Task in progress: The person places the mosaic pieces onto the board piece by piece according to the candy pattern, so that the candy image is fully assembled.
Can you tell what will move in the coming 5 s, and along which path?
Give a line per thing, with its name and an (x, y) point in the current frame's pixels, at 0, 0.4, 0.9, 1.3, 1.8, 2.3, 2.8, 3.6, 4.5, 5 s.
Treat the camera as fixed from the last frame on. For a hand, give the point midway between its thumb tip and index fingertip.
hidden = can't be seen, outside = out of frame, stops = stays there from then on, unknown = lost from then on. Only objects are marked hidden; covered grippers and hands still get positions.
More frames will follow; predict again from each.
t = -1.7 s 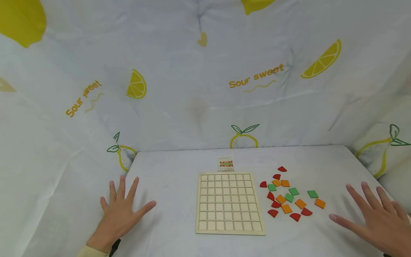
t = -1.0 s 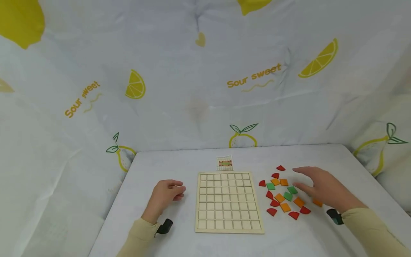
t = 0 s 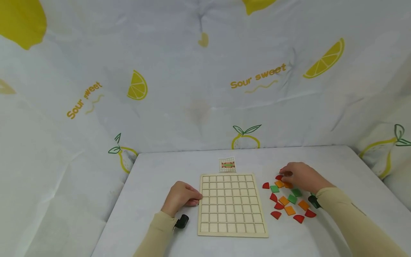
red quarter-circle tile: (279, 178) (278, 177) (278, 176) (280, 175) (280, 174) (263, 182) (254, 191) stops
right hand: (287, 180) (285, 180) (285, 180) (285, 180) (285, 178) (267, 186) (258, 195) (256, 196) (273, 190) (316, 199)

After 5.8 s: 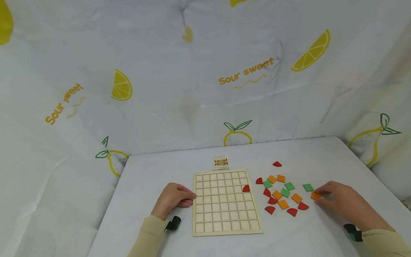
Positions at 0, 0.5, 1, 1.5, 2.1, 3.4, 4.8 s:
orange square tile: (316, 196) (305, 192) (263, 187) (251, 195) (248, 196) stops
right hand: (322, 200) (309, 196) (268, 191) (256, 198) (252, 200) (259, 196) (308, 212)

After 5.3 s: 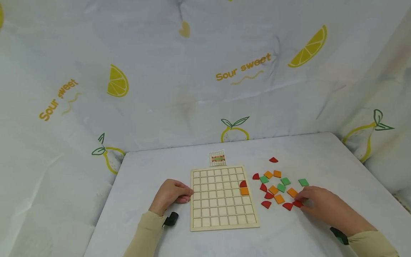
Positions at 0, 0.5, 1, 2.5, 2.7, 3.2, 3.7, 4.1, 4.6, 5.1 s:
red quarter-circle tile: (297, 203) (283, 195) (251, 197) (247, 199) stops
red quarter-circle tile: (256, 176) (256, 176) (256, 176) (256, 176) (256, 176) (256, 176) (255, 176) (254, 176) (243, 179) (236, 182)
right hand: (304, 208) (289, 199) (258, 201) (253, 203) (253, 204) (262, 185) (262, 180) (260, 179) (249, 181) (242, 185)

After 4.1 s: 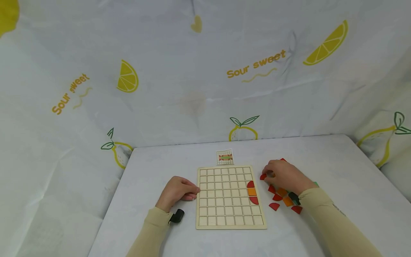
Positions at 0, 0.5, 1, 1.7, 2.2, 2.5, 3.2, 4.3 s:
red quarter-circle tile: (263, 177) (251, 179) (244, 182) (259, 179) stops
red quarter-circle tile: (272, 188) (272, 188) (272, 188) (272, 188) (272, 188) (272, 188) (271, 188) (244, 182)
right hand: (269, 180) (257, 182) (250, 186) (266, 181) (268, 183) (272, 185) (278, 193) (249, 186)

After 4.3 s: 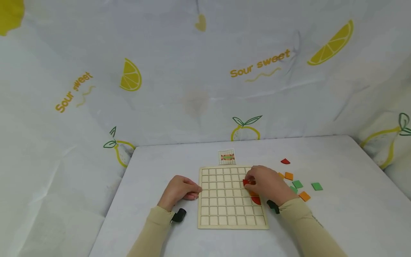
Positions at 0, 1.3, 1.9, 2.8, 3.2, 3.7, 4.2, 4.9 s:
green square tile: (317, 186) (317, 186) (317, 186) (317, 186) (317, 186) (314, 186) (294, 182) (253, 189)
right hand: (251, 186) (249, 188) (270, 186) (328, 192) (327, 193) (323, 191) (300, 186) (259, 193)

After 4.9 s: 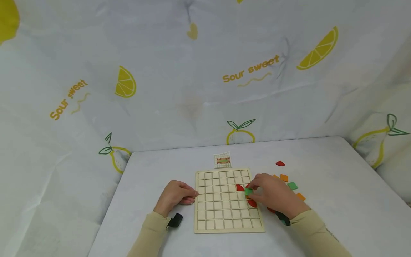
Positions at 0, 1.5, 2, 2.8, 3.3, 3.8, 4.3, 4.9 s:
green square tile: (249, 192) (241, 195) stops
right hand: (255, 196) (249, 198) (249, 198) (297, 202) (306, 212) (300, 211) (280, 206) (274, 202)

